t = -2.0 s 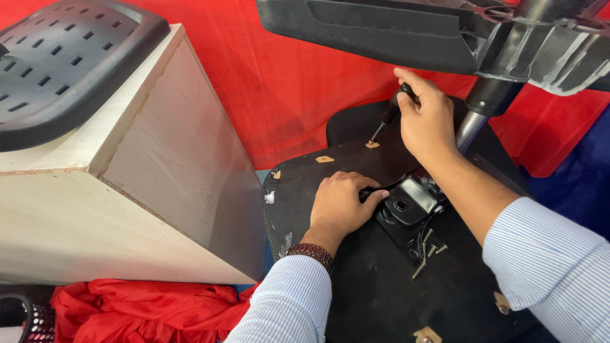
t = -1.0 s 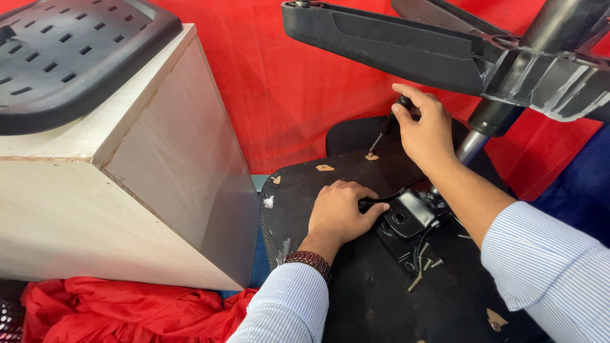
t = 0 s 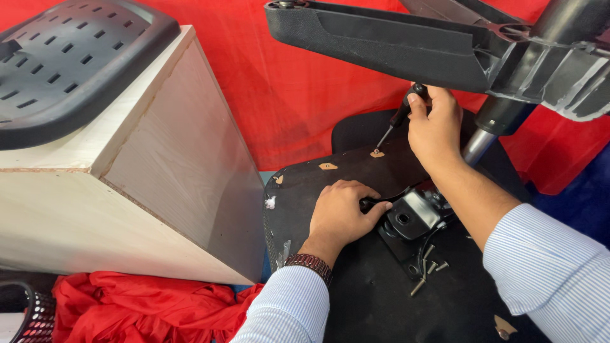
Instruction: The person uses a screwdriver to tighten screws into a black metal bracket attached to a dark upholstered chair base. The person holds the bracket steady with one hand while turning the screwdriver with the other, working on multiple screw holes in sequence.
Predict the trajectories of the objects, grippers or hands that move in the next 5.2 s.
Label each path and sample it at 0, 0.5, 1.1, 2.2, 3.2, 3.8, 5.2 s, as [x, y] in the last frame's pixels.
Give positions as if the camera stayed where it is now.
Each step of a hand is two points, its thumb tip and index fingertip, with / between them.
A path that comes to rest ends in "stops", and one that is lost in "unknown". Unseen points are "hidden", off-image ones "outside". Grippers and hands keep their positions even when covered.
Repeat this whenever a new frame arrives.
right hand: [412, 97]/[412, 86] [400, 95]/[402, 79] [395, 105]/[396, 91] [406, 98]/[408, 85] [392, 103]/[401, 84] [395, 105]/[400, 85] [396, 101]/[403, 79]

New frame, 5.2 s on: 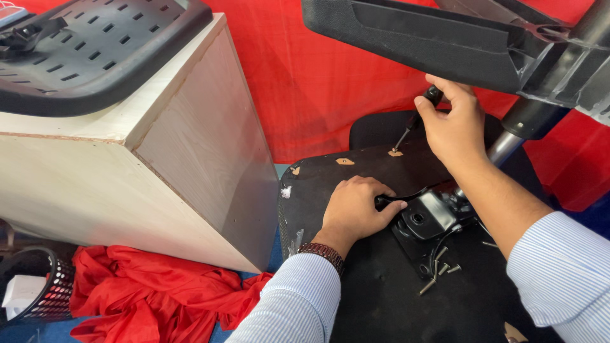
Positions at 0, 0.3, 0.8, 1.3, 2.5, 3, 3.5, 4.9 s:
left hand: [404, 206]/[391, 197] [404, 206]/[391, 197] [404, 206]/[391, 197] [404, 206]/[392, 199] [404, 206]/[391, 199] [403, 206]/[392, 199] [405, 207]/[392, 199] [419, 230]/[392, 201]

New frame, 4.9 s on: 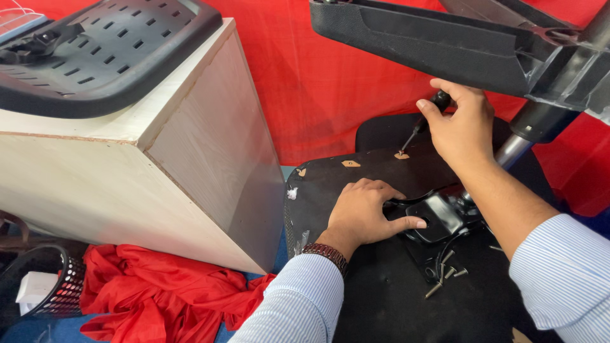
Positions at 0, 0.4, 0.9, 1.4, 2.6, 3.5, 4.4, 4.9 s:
black-handled screwdriver: [422, 123] [421, 123] [425, 120] [426, 120] [425, 121] [427, 129] [459, 207] [435, 220]
left hand: [426, 231]/[399, 202] [426, 229]/[399, 202] [426, 228]/[400, 203] [425, 227]/[399, 202] [424, 227]/[399, 202] [413, 204]/[396, 199] [406, 168]/[396, 139] [402, 163]/[398, 150]
right hand: [421, 104]/[434, 85] [420, 103]/[428, 85] [434, 101]/[435, 81] [434, 106]/[437, 83] [432, 98]/[439, 74] [443, 126]/[444, 99] [497, 212]/[511, 200] [466, 230]/[474, 223]

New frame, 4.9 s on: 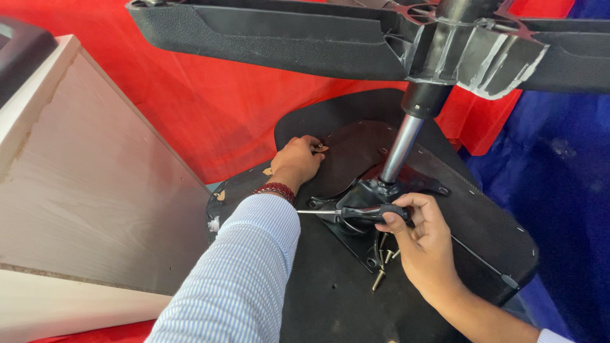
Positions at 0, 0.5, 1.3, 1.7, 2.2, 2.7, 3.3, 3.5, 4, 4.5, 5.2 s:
black-handled screwdriver: [357, 212] [356, 213] [338, 159] [318, 136] [318, 118] stops
left hand: [321, 157]/[315, 144] [322, 175]/[316, 161] [319, 207]/[320, 199] [325, 211]/[313, 193] [324, 210]/[318, 199] stops
right hand: [387, 215]/[392, 204] [387, 214]/[386, 205] [347, 128]/[348, 98] [328, 104]/[325, 79] [322, 97]/[319, 81] [322, 99]/[319, 86] [325, 99]/[323, 84] [326, 94]/[328, 78] [322, 98]/[317, 76] [323, 97]/[322, 72] [326, 94]/[321, 72]

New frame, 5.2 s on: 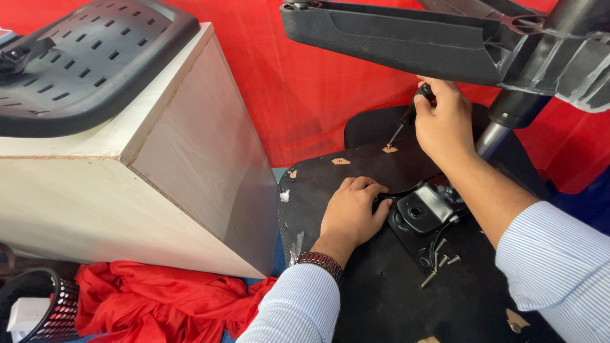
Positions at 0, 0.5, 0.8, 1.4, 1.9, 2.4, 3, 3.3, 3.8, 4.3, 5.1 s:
right hand: [417, 94]/[417, 74] [415, 100]/[425, 83] [413, 98]/[423, 76] [414, 94]/[419, 95] [422, 91]/[423, 93] [415, 90]/[419, 79] [406, 98]/[412, 78] [409, 94]/[413, 78] [411, 92]/[412, 76] [413, 90]/[416, 78] [414, 87]/[418, 75]

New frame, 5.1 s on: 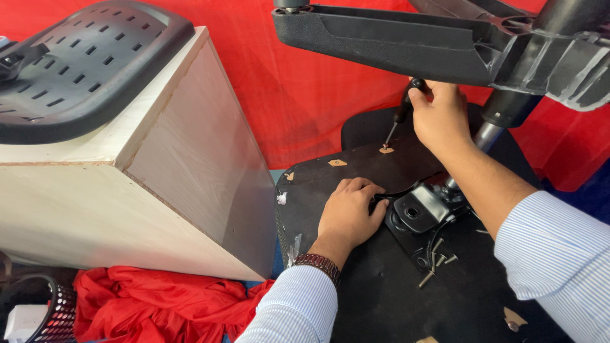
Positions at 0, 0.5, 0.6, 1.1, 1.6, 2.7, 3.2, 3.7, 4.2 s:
black-handled screwdriver: [401, 111] [401, 112] [400, 113] [401, 113] [401, 118] [404, 121] [427, 171] [429, 196] [418, 205]
left hand: [385, 203]/[381, 193] [385, 203]/[381, 192] [385, 203]/[381, 192] [385, 203]/[381, 193] [385, 203]/[381, 192] [385, 203]/[381, 193] [383, 203]/[380, 192] [378, 194]/[361, 182] [371, 180]/[372, 182]
right hand: [409, 87]/[412, 75] [410, 90]/[412, 79] [403, 91]/[407, 85] [405, 87]/[410, 76] [399, 101]/[401, 82] [416, 124]/[406, 103] [446, 175]/[457, 157] [465, 199]/[468, 192] [440, 206]/[455, 185]

